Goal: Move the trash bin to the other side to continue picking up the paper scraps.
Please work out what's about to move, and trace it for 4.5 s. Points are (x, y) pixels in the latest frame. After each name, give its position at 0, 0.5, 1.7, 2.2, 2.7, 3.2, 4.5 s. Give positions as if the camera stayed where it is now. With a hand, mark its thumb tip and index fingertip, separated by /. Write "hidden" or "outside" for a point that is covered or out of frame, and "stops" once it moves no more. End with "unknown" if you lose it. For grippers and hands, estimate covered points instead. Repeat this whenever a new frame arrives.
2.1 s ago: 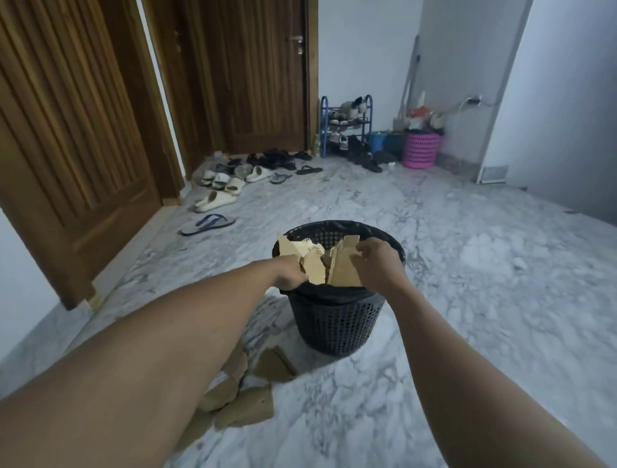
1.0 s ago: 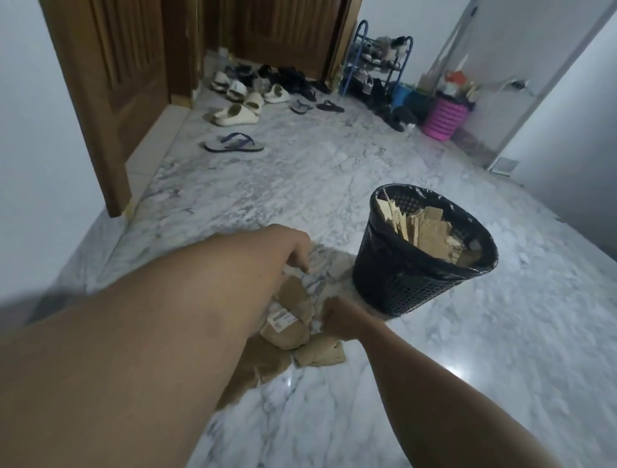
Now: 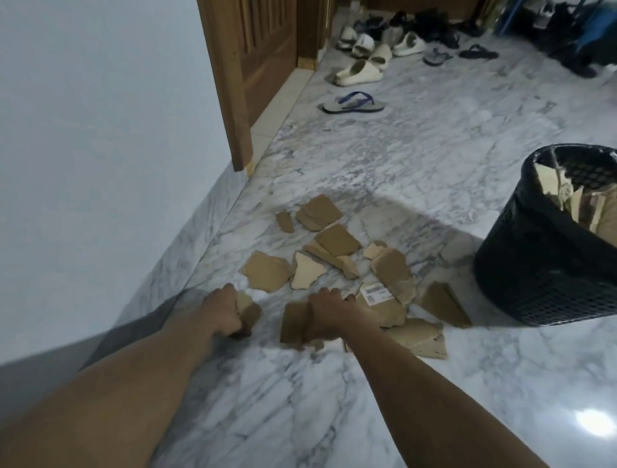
bunch of torn cardboard scraps: (245, 313) (352, 333) (318, 312) (332, 306) (319, 308) (357, 312) (328, 290)
bunch of cardboard scraps with white label: (352, 320) (387, 317) (413, 351) (382, 356) (378, 323) (434, 304) (401, 321)
left hand: (255, 331)/(238, 308) (352, 324)/(344, 308) (338, 319)/(312, 321) (332, 308)/(319, 308) (316, 307)/(307, 305) (358, 316)/(342, 309) (334, 295)/(322, 275)
right hand: (301, 335)/(312, 301) (366, 302)/(398, 303) (405, 347)/(418, 320) (373, 344)/(378, 322) (383, 307)/(387, 300) (446, 290)/(449, 294) (402, 311)/(415, 313)

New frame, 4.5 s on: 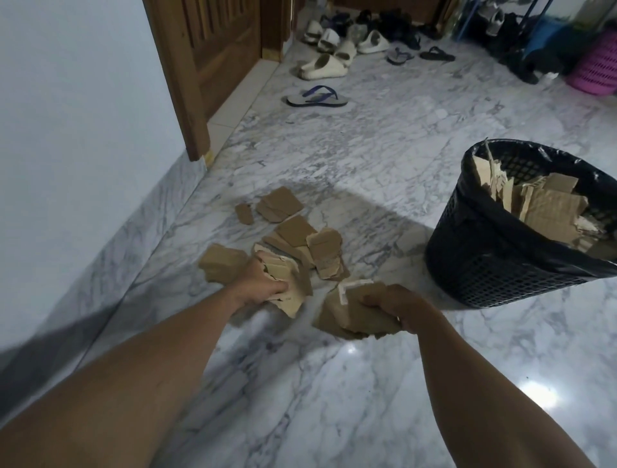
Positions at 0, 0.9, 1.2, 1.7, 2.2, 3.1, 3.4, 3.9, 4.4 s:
bunch of torn cardboard scraps: (284, 280) (244, 284) (242, 287) (226, 294) (272, 269) (267, 301) (276, 301) (271, 309) (238, 281)
bunch of cardboard scraps with white label: (359, 309) (311, 322) (298, 328) (292, 319) (343, 257) (333, 308) (363, 274) (335, 289) (321, 292)
left hand: (289, 284)/(278, 265) (251, 284)/(230, 269) (249, 289)/(235, 272) (231, 305)/(218, 285) (261, 274)/(255, 254) (257, 326)/(268, 272) (258, 311)/(266, 279) (260, 315)/(266, 290) (251, 294)/(247, 284)
right hand: (356, 298)/(370, 299) (300, 329)/(313, 305) (290, 321)/(311, 295) (292, 322)/(300, 308) (330, 248)/(341, 253) (329, 309)/(331, 298) (360, 265)/(363, 269) (326, 283)/(331, 280) (314, 278)/(326, 282)

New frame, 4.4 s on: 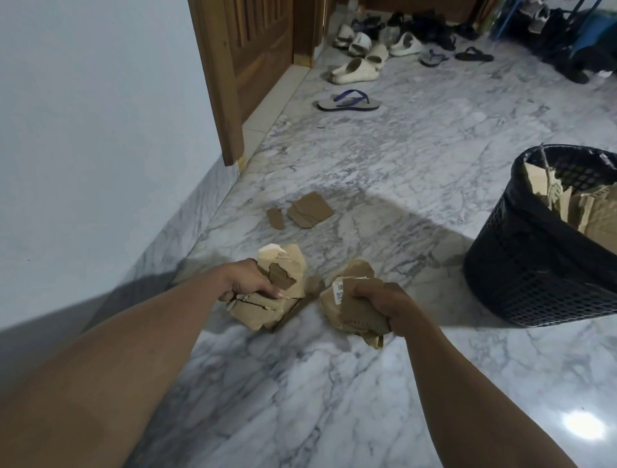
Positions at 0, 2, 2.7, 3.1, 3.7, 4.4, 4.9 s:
black mesh trash bin: (547, 238) (547, 238) (547, 238) (547, 238) (547, 238) outside (486, 186)
bunch of torn cardboard scraps: (270, 287) (287, 283) (379, 188) outside (587, 196) (377, 117) (377, 117)
bunch of cardboard scraps with white label: (354, 302) (322, 243) (456, 117) (535, 163) outside (440, 124) (440, 124)
left hand: (283, 301)/(278, 290) (288, 264)/(295, 251) (385, 193)/(376, 195) outside (565, 254)/(531, 227) (542, 205)/(537, 188) (400, 168)/(397, 162)
right hand: (348, 288)/(358, 292) (313, 238)/(326, 237) (463, 114)/(467, 114) unknown

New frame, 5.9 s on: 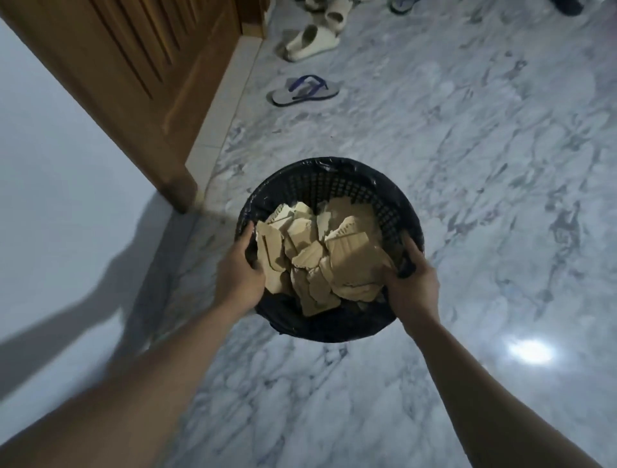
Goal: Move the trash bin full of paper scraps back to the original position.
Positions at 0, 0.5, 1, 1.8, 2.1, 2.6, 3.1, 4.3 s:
black mesh trash bin: (328, 249) (517, 426) outside outside outside outside outside outside

